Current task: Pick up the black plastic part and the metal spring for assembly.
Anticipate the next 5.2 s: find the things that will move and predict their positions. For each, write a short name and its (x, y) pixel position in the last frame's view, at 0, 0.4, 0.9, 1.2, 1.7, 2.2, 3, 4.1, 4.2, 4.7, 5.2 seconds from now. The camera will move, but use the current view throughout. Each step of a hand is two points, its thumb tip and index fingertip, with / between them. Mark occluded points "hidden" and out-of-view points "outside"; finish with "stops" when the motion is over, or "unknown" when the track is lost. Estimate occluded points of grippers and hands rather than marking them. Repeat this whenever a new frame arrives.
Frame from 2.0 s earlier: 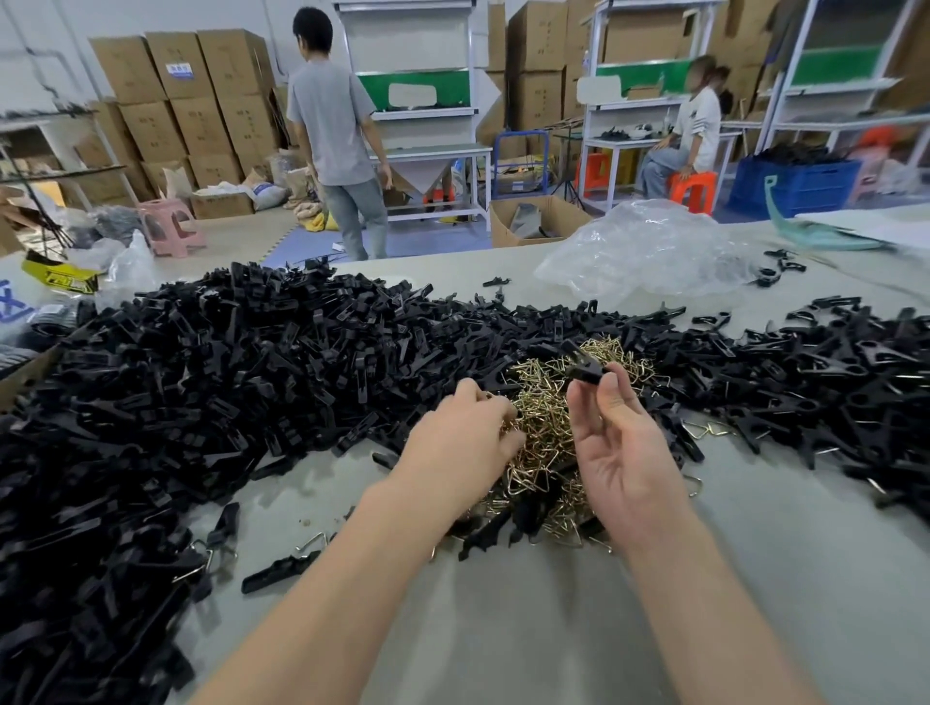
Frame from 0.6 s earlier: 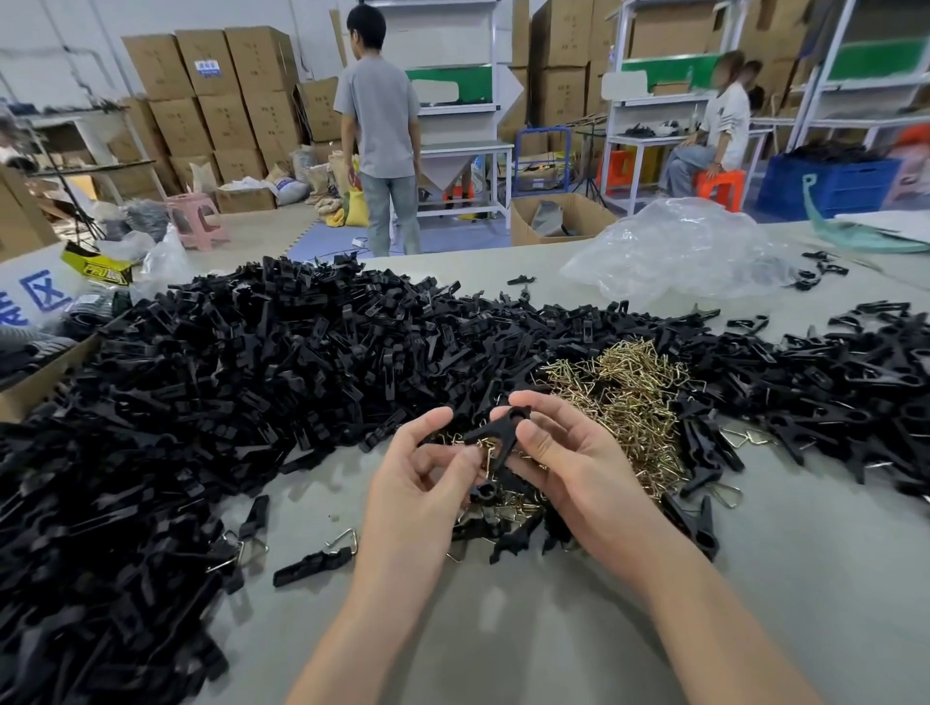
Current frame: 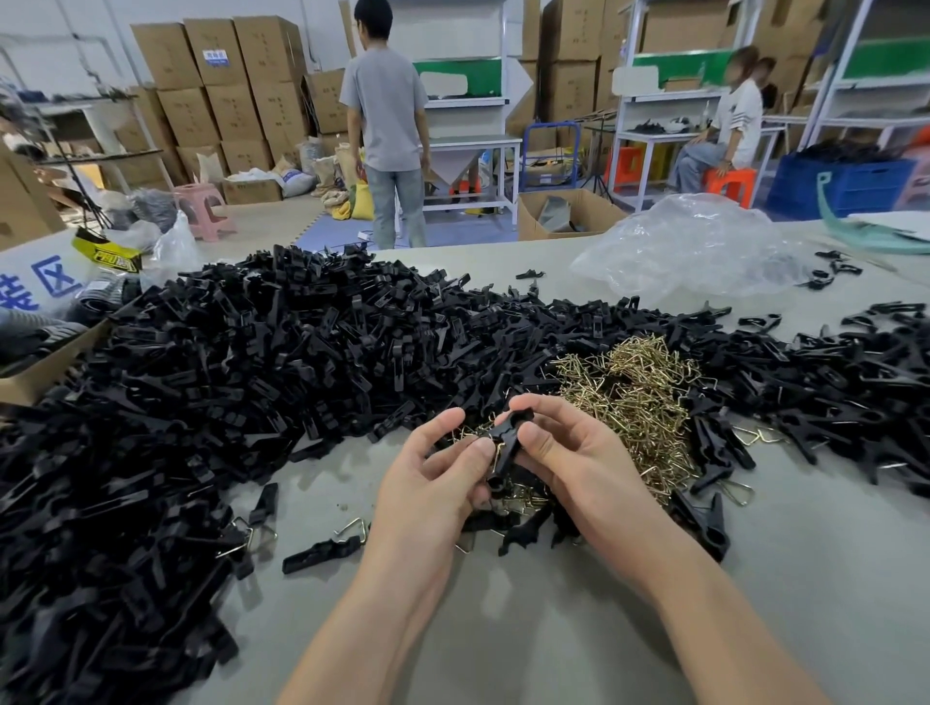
black plastic clip: (507, 438) (507, 438) (510, 438) (504, 437) (502, 433) (506, 429) (505, 436) (492, 433) (490, 435) outside hidden
left hand: (489, 442)/(469, 408) (488, 448)/(484, 417) (491, 450)/(490, 417) (481, 442)/(477, 413) (471, 430)/(467, 405) (502, 434)/(503, 423) (506, 449)/(518, 408) (490, 434)/(513, 405) (481, 429)/(503, 405) (462, 426)/(493, 428) (474, 426)/(446, 417)
right hand: (517, 425)/(504, 401) (524, 427)/(512, 405) (516, 420)/(511, 397) (521, 428)/(506, 402) (517, 429)/(504, 400) (523, 418)/(502, 397) (520, 425)/(494, 404) (514, 430)/(490, 404) (508, 432)/(490, 404) (852, 265)/(795, 284) (556, 418)/(544, 375)

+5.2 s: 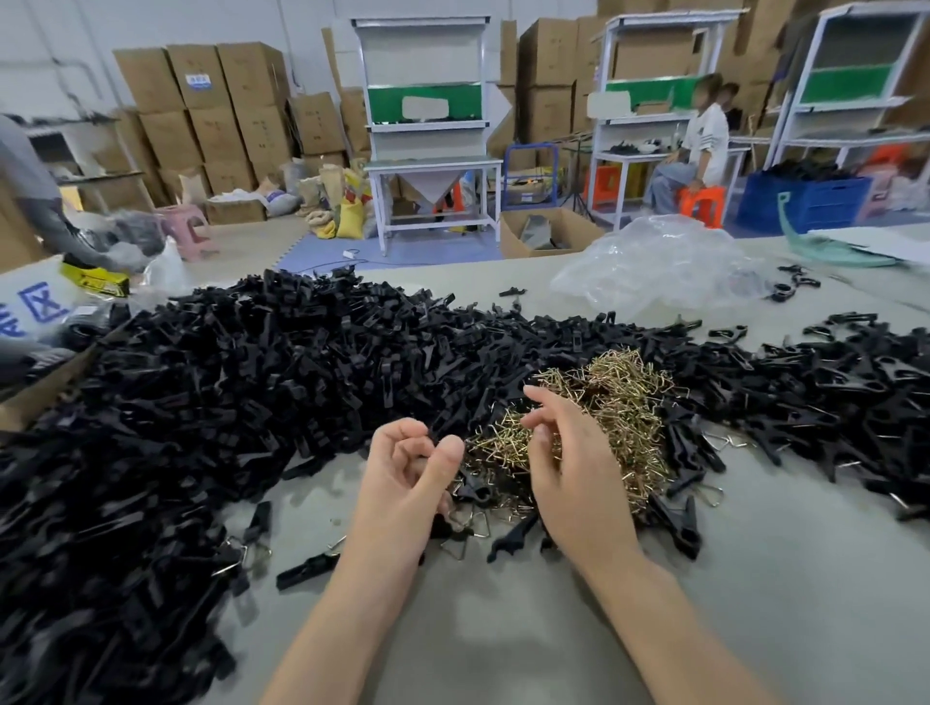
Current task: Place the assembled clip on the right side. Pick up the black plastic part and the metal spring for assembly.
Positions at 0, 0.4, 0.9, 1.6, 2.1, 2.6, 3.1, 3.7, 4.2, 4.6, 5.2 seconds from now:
black plastic clip half: hidden hidden hidden (386, 427) (474, 435) (500, 443) (487, 440) (482, 444) (486, 441) (547, 400) (544, 401)
black plastic clip half: hidden hidden hidden hidden hidden (447, 443) (452, 439) (467, 435) (471, 437) (539, 393) (537, 394)
left hand: (459, 438)/(433, 431) (434, 437)/(433, 422) (447, 423)/(425, 404) (396, 432)/(387, 390) (464, 464)/(467, 400) (463, 434)/(466, 418) (464, 449)/(463, 416) (462, 443)/(472, 417) (455, 446)/(476, 411) (505, 491)/(481, 457) (527, 491)/(528, 473)
right hand: (536, 429)/(524, 388) (537, 431)/(522, 391) (540, 435)/(523, 392) (526, 440)/(507, 397) (468, 446)/(453, 432) (508, 426)/(502, 394) (486, 444)/(481, 402) (482, 449)/(479, 404) (487, 445)/(478, 417) (551, 401)/(553, 382) (542, 400)/(547, 380)

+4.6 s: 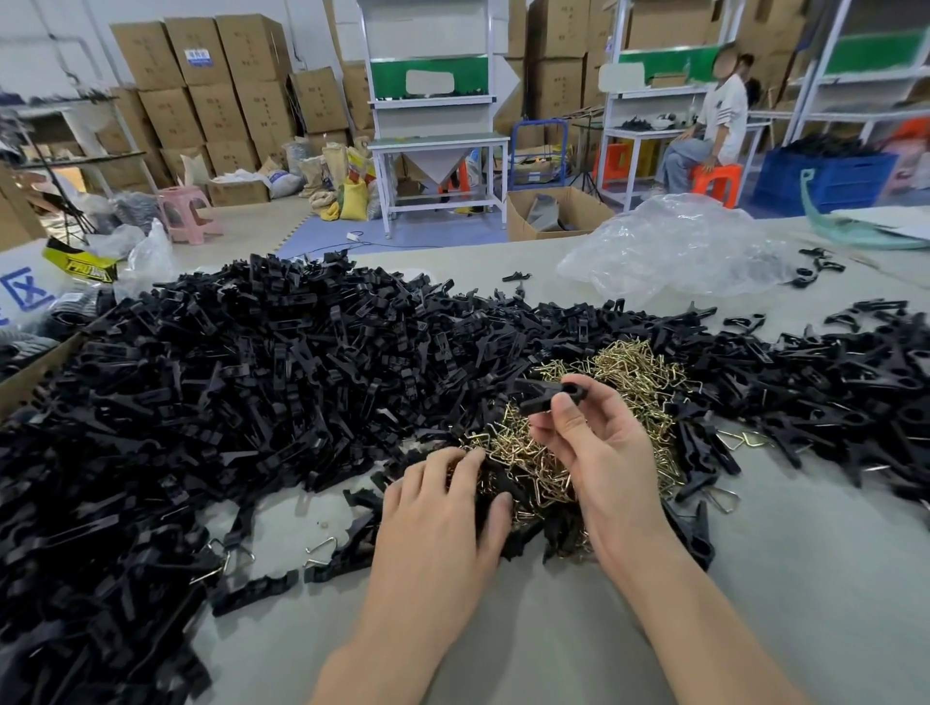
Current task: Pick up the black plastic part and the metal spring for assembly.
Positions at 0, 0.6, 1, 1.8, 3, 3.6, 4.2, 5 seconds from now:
black plastic clip half: (551, 398) (546, 399) (540, 400) (517, 410) (499, 422) (495, 423) (497, 436) (492, 457)
black plastic clip half: (542, 391) (539, 392) (533, 391) (508, 400) (489, 415) (487, 415) (482, 429) (481, 450)
brass wire spring: hidden hidden hidden (482, 438) (470, 429) (470, 433) (475, 447) (474, 463)
left hand: (504, 496)/(479, 457) (527, 496)/(529, 476) (478, 451)/(487, 439) (470, 442)/(481, 444) (468, 437)/(483, 437) (464, 435)/(476, 444) (491, 454)/(494, 418) (484, 474)/(498, 434)
right hand: (554, 399)/(557, 378) (545, 398)/(550, 377) (543, 399)/(544, 376) (525, 416)/(521, 380) (508, 426)/(503, 392) (505, 430)/(500, 396) (512, 425)/(485, 406) (509, 448)/(489, 426)

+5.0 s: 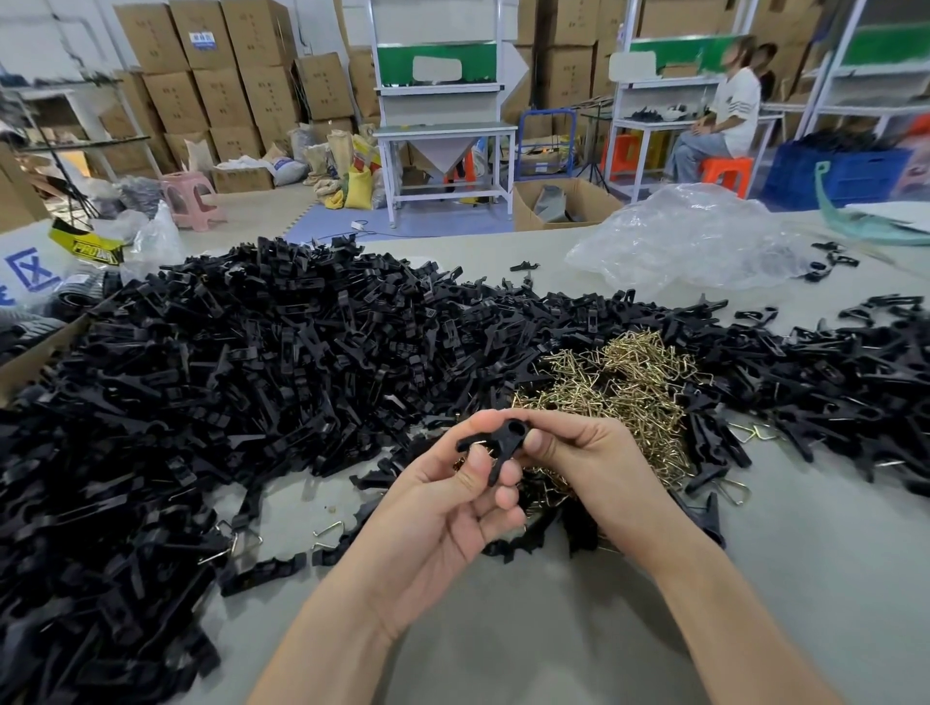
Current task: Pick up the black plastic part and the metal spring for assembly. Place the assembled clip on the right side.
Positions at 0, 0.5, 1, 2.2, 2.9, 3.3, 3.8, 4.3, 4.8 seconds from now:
black plastic clip half: hidden hidden hidden hidden hidden hidden (385, 446) (465, 457) (474, 459)
black plastic clip half: hidden hidden hidden hidden hidden hidden (369, 412) (437, 432) (427, 430)
left hand: (495, 459)/(509, 420) (495, 467)/(505, 429) (494, 446)/(511, 410) (435, 462)/(415, 423) (421, 470)/(411, 440) (392, 477)/(395, 476) (345, 396)/(387, 405) (419, 397)/(464, 406) (406, 401)/(446, 410)
right hand: (519, 435)/(499, 413) (520, 440)/(500, 419) (518, 429)/(500, 406) (523, 449)/(509, 423) (527, 446)/(510, 441) (529, 443)/(511, 439) (516, 438)/(498, 417) (465, 467)/(459, 432) (474, 466)/(470, 445)

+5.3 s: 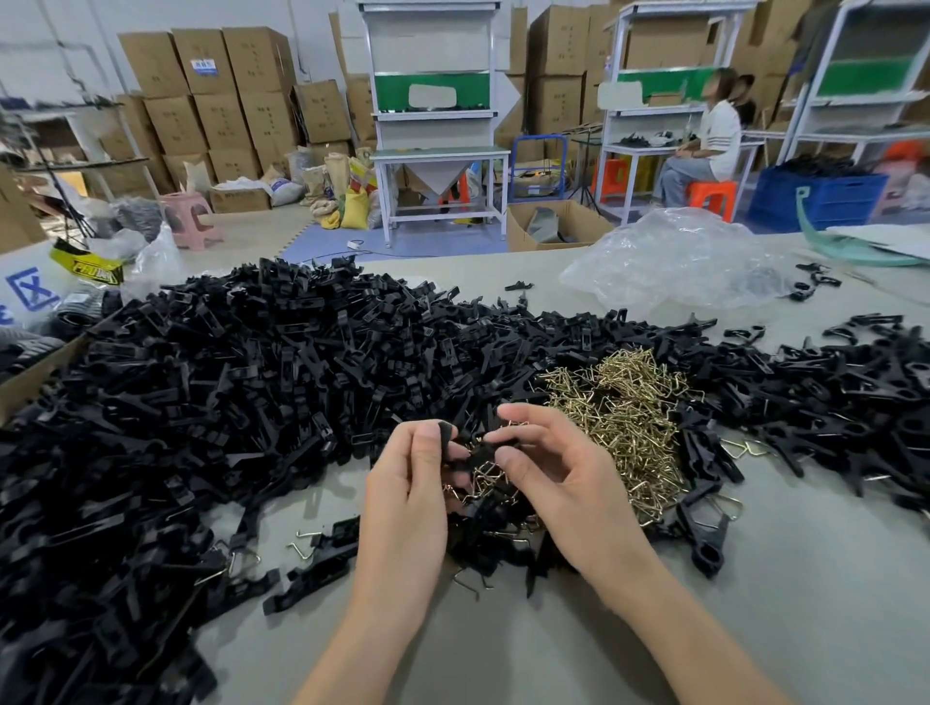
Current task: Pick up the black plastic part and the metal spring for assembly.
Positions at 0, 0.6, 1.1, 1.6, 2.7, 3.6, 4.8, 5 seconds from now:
black plastic clip half: (487, 452) (529, 425) (526, 433) (501, 449) (509, 441) (513, 432) (544, 421) (544, 421)
black plastic clip half: (443, 440) (461, 425) (464, 433) (482, 434) (493, 425) (500, 423) (544, 410) (543, 411)
left hand: (426, 421)/(462, 432) (462, 439)/(454, 406) (443, 430)/(462, 415) (474, 446)/(487, 420) (478, 444)/(486, 425) (498, 452)/(489, 414) (491, 486)/(491, 469) (487, 489)/(485, 489)
right hand: (498, 454)/(497, 412) (543, 426)/(545, 394) (531, 429)/(527, 399) (509, 449)/(507, 410) (515, 445)/(516, 403) (517, 441)/(511, 399) (539, 433)/(538, 393) (539, 434)/(540, 393)

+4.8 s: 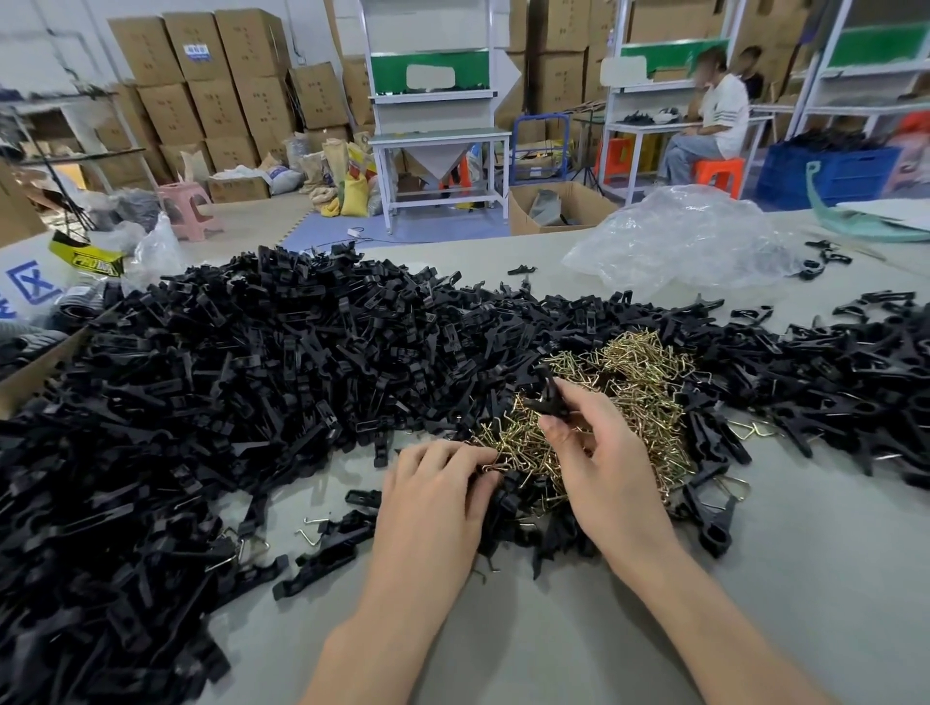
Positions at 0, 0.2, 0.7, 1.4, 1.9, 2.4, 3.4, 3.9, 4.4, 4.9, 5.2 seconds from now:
black plastic clip half: (549, 404) (549, 405) (517, 417) (485, 445) (489, 443) (480, 446) (473, 464) (469, 475) (461, 477) (568, 399) outside
black plastic clip half: (549, 394) (547, 394) (511, 407) (479, 435) (483, 433) (474, 436) (469, 457) (466, 469) (458, 471) (565, 393) outside
brass wire spring: hidden hidden (461, 420) (466, 435) (472, 433) (467, 444) hidden hidden hidden hidden hidden
left hand: (496, 471)/(496, 454) (492, 474)/(491, 473) (445, 422)/(450, 406) (448, 424)/(455, 429) (454, 426)/(463, 428) (457, 442)/(465, 413) (448, 410)/(500, 428) (433, 423)/(483, 417) (426, 421)/(478, 423) (459, 430)/(505, 428) (516, 465)/(543, 462)
right hand: (544, 417)/(543, 376) (544, 418)/(544, 377) (522, 438)/(517, 401) (492, 467)/(491, 433) (496, 462)/(496, 429) (488, 473)/(487, 436) (466, 481)/(444, 449) (464, 508)/(450, 431) (466, 502)/(442, 438) (543, 410)/(549, 386) outside/(883, 274)

